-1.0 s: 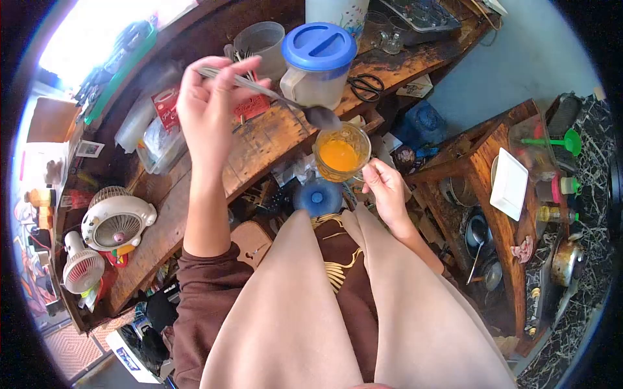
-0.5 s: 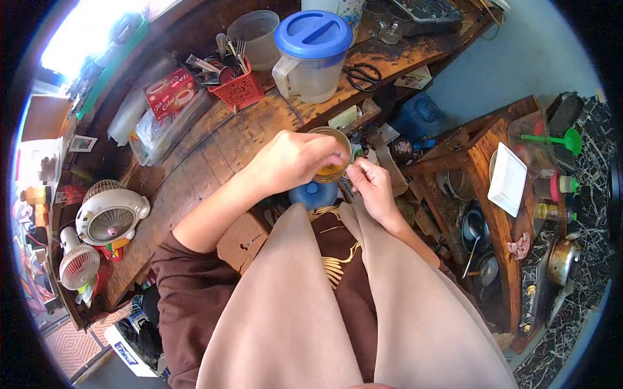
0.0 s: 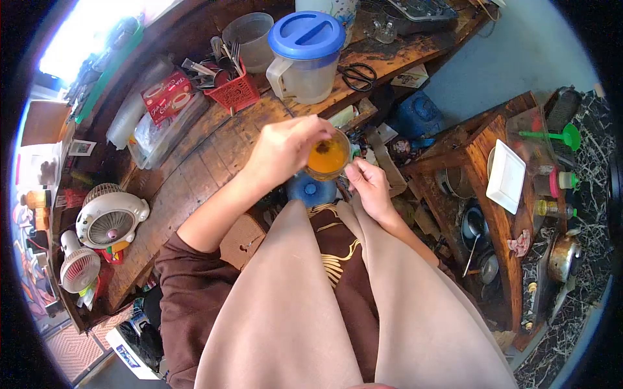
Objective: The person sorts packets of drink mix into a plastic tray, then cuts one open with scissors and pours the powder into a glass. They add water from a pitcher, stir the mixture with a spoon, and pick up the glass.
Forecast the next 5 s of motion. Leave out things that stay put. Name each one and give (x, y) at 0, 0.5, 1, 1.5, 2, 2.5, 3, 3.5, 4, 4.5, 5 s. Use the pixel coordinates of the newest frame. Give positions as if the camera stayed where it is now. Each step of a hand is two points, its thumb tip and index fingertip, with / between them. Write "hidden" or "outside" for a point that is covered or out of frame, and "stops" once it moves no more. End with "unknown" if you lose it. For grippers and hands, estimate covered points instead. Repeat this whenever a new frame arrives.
glass mug of orange drink: (327, 155) (322, 158) (314, 172) (324, 164) (324, 164) (332, 156) (325, 165) (329, 162) (329, 165) (327, 155) (322, 148)
long metal spoon: (319, 142) (314, 157) (314, 161) (313, 166) (322, 151) hidden hidden hidden hidden (298, 150) (264, 146)
left hand: (324, 134)/(327, 130) (318, 143)/(319, 136) (319, 151)/(324, 146) (312, 146)/(313, 141) (327, 133)/(328, 126) (321, 150)/(326, 144) (323, 147)/(331, 140) (322, 153)/(333, 145) (327, 157)/(337, 151) (279, 151)/(287, 147) (213, 150)/(209, 136)
right hand: (347, 166)/(351, 180) (341, 168)/(345, 182) (330, 180)/(339, 192) (342, 176)/(346, 189) (343, 177)/(347, 190) (350, 170)/(351, 183) (338, 178)/(346, 187) (344, 176)/(350, 186) (344, 177)/(348, 189) (346, 171)/(347, 183) (342, 163)/(345, 178)

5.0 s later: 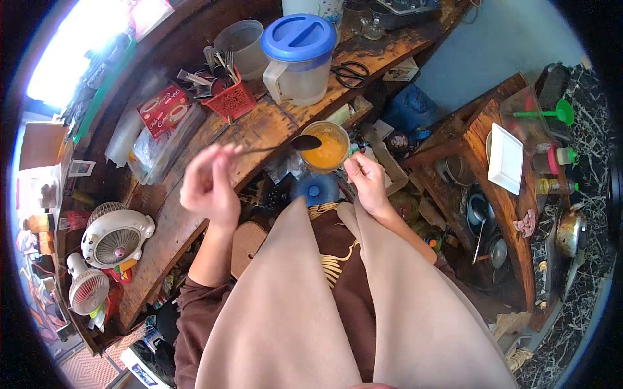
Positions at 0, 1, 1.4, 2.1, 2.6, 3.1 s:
glass mug of orange drink: (324, 147) (362, 156) (413, 156) (269, 242) (197, 340) (189, 342)
long metal spoon: (268, 149) (230, 46) (230, 46) hidden hidden hidden
black scissors: (348, 73) (348, 73) (347, 73) (232, 306) (183, 376) (133, 370)
left hand: (219, 155)/(214, 142) (311, 112)/(317, 109) (359, 87)/(358, 77) (235, 303)/(232, 305) (182, 377)/(179, 376) (127, 367)/(128, 372)
right hand: (346, 159)/(349, 174) (383, 168)/(385, 181) (432, 168)/(423, 171) (288, 239)/(293, 240) (205, 343)/(215, 345) (194, 346)/(205, 346)

